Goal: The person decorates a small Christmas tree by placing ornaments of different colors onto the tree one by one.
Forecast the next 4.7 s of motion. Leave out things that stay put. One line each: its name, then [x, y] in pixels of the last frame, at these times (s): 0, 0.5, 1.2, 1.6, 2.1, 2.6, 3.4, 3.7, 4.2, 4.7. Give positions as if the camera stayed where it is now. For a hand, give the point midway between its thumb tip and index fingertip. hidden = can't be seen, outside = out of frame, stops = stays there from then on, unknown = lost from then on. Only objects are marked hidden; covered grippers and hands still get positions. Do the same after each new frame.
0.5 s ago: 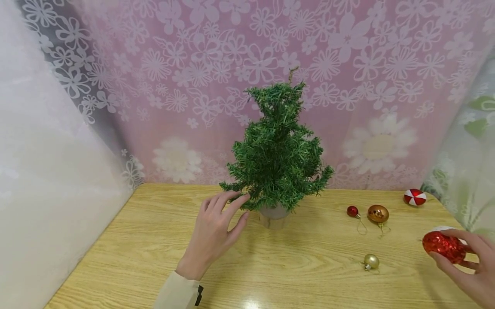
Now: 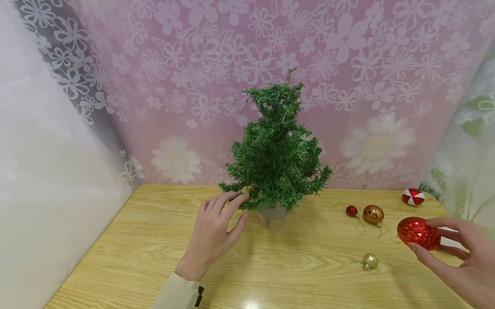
large red textured ball ornament: [418, 233] [399, 233] [380, 232] [363, 226] [347, 226] [339, 224] [329, 228] [324, 231] [325, 237] [325, 242]
left hand: [253, 204] [257, 202] [253, 205] [253, 205] [255, 205] [260, 207] [298, 234] [301, 239] [293, 237] [285, 235]
right hand: [420, 233] [404, 235] [384, 236] [371, 230] [358, 231] [349, 229] [339, 232] [334, 234] [331, 238] [326, 243]

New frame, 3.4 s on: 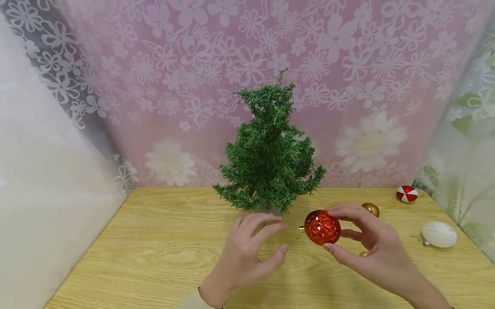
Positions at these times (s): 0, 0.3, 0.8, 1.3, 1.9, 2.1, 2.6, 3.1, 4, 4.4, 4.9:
large red textured ball ornament: [323, 227] [318, 230] [319, 237] [319, 241] [318, 246] [318, 248] [316, 249] [298, 244] [289, 225] [268, 201] [259, 178]
left hand: [292, 234] [296, 240] [287, 237] [280, 236] [280, 237] [283, 240] [286, 240] [285, 235] [280, 208] [262, 185] [249, 158]
right hand: [333, 231] [328, 233] [325, 237] [321, 243] [309, 246] [304, 246] [302, 244] [304, 238] [302, 208] [287, 189] [274, 160]

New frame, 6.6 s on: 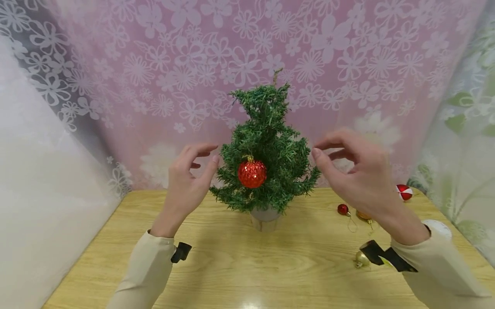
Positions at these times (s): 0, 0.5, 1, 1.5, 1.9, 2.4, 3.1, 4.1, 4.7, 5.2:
white speckled ball ornament: [438, 230] [438, 230] [438, 230] [438, 230] [438, 230] [436, 232] [432, 236] [430, 238] [401, 226] [379, 228]
left hand: [225, 153] [228, 168] [228, 175] [227, 183] [231, 191] [246, 207] [268, 213] [289, 203] [283, 216] [278, 229]
right hand: [320, 153] [377, 185] [406, 198] [425, 209] [432, 218] [435, 226] [432, 234] [426, 236] [404, 228] [386, 231]

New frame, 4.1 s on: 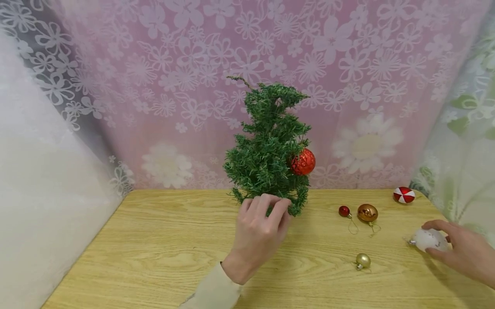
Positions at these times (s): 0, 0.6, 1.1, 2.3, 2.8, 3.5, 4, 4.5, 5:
white speckled ball ornament: [431, 241] [403, 229] [380, 230] [372, 238] [364, 242] [344, 247] [331, 251] [331, 253] [335, 259]
left hand: [290, 204] [283, 217] [278, 230] [295, 222] [300, 227] [305, 241] [314, 255] [302, 250] [298, 248]
right hand: [428, 239] [405, 231] [387, 233] [379, 242] [371, 247] [349, 252] [337, 254] [335, 256] [332, 260]

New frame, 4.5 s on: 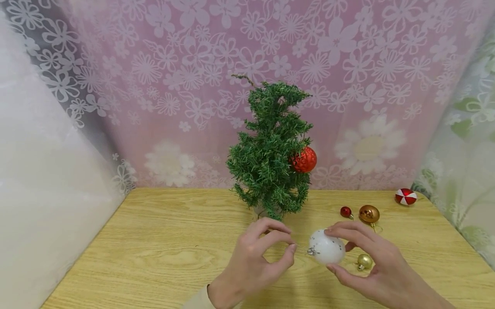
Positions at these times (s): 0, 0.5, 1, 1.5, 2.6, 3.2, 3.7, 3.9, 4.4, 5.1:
white speckled ball ornament: [327, 247] [331, 254] [334, 260] [333, 269] [329, 265] [327, 263] [311, 273] [294, 258] [295, 250] [282, 232]
left hand: [300, 245] [296, 243] [297, 247] [300, 251] [299, 252] [298, 253] [295, 252] [295, 248] [291, 235] [278, 201]
right hand: [332, 252] [329, 256] [325, 258] [320, 263] [309, 260] [311, 257] [310, 257] [310, 254] [307, 241] [291, 205]

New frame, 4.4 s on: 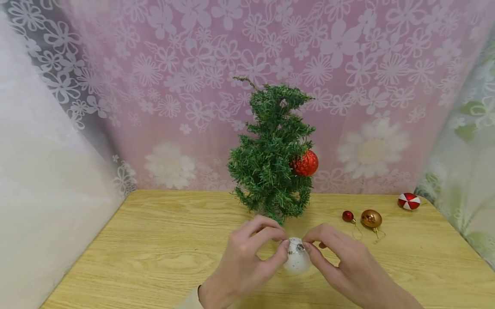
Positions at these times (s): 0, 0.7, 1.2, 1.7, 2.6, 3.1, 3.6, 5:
white speckled ball ornament: [296, 256] [284, 237] [281, 230] [275, 241] [262, 229] stops
left hand: [292, 241] [279, 205] [278, 199] [280, 208] [234, 180] [241, 168] [242, 172] [266, 200]
right hand: [309, 247] [292, 210] [288, 203] [285, 215] [345, 214] [369, 240] [365, 269] [372, 267]

